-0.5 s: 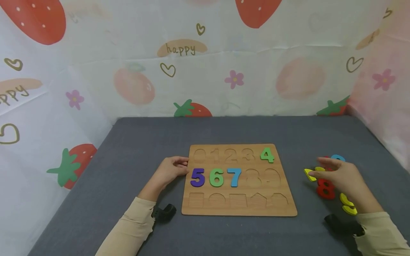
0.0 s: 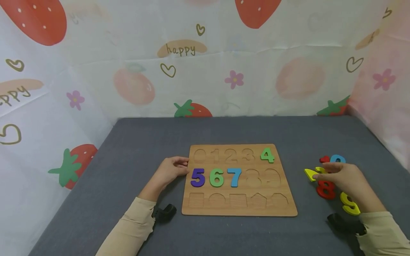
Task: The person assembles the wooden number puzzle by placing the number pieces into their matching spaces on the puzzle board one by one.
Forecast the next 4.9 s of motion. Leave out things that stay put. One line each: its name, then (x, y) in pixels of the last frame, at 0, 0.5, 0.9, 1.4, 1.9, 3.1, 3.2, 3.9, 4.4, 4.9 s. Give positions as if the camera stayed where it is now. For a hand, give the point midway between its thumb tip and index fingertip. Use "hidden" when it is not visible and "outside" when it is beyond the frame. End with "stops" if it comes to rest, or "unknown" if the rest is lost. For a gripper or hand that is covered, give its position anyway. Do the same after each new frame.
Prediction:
yellow wooden number 2: (315, 174) (311, 173) (308, 171) (302, 163) (269, 153) (233, 155) stops
right hand: (308, 167) (301, 166) (297, 168) (289, 160) (262, 150) (228, 153) stops

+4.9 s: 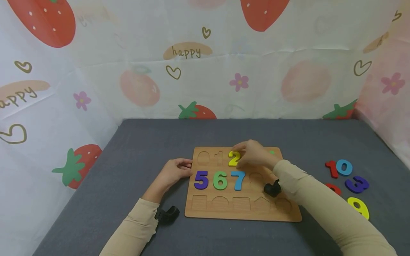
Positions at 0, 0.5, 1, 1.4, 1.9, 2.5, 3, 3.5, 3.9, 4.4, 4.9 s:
red wooden number 1: (332, 168) (332, 168) (332, 168) (332, 168) (332, 168) (333, 168) (332, 169) (312, 158) (279, 151) (249, 149) (231, 154)
right hand: (230, 157) (252, 150) (283, 151) (303, 158) (317, 162) (319, 164) (319, 165) (298, 156) (270, 150) (243, 148) (226, 153)

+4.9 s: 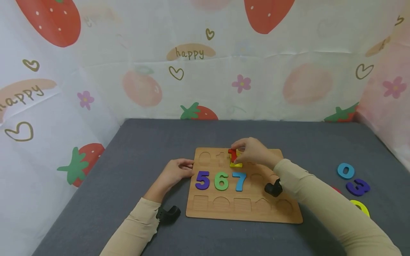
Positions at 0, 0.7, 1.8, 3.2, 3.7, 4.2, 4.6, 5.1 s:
red wooden number 1: (233, 155) (222, 158) stops
right hand: (228, 154) (217, 157) (229, 145) (307, 149) (327, 156) (336, 160) (332, 164) (332, 167)

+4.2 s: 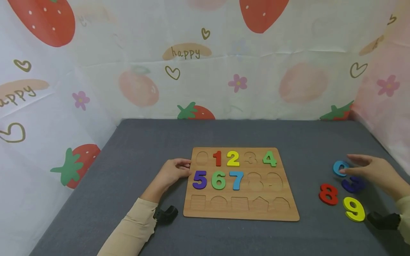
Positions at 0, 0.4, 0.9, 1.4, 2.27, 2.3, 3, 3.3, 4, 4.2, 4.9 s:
blue wooden number 0: (341, 169) (341, 168) (341, 168) (309, 151) (233, 149) (232, 149) (209, 156) (203, 158) stops
right hand: (332, 158) (328, 162) (328, 165) (297, 150) (228, 147) (226, 148) (204, 154) (199, 155) (196, 157) (196, 157) (214, 148)

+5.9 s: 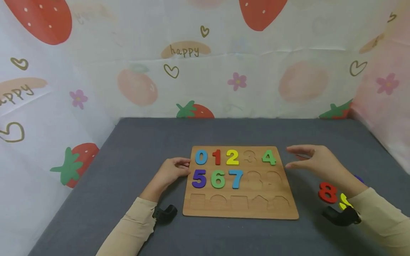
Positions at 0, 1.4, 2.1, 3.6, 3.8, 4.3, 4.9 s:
red wooden number 8: (327, 192) (327, 192) (327, 191) (260, 175) (258, 178) (254, 179) (254, 180)
right hand: (277, 155) (314, 180) (313, 186) (251, 173) (249, 174) (247, 175) (251, 172)

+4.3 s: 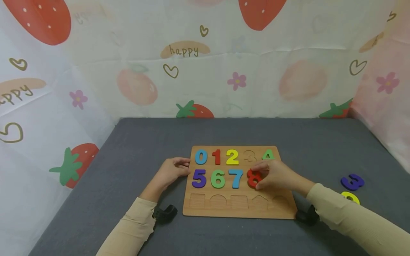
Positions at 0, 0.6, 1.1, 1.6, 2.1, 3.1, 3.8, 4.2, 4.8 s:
purple wooden number 3: (352, 182) (352, 182) (352, 182) (352, 182) (352, 182) (351, 181) (342, 175) (308, 161) (273, 155)
right hand: (247, 175) (251, 171) (287, 162) (311, 163) (338, 166) (337, 176) (329, 170) (296, 159) (264, 154)

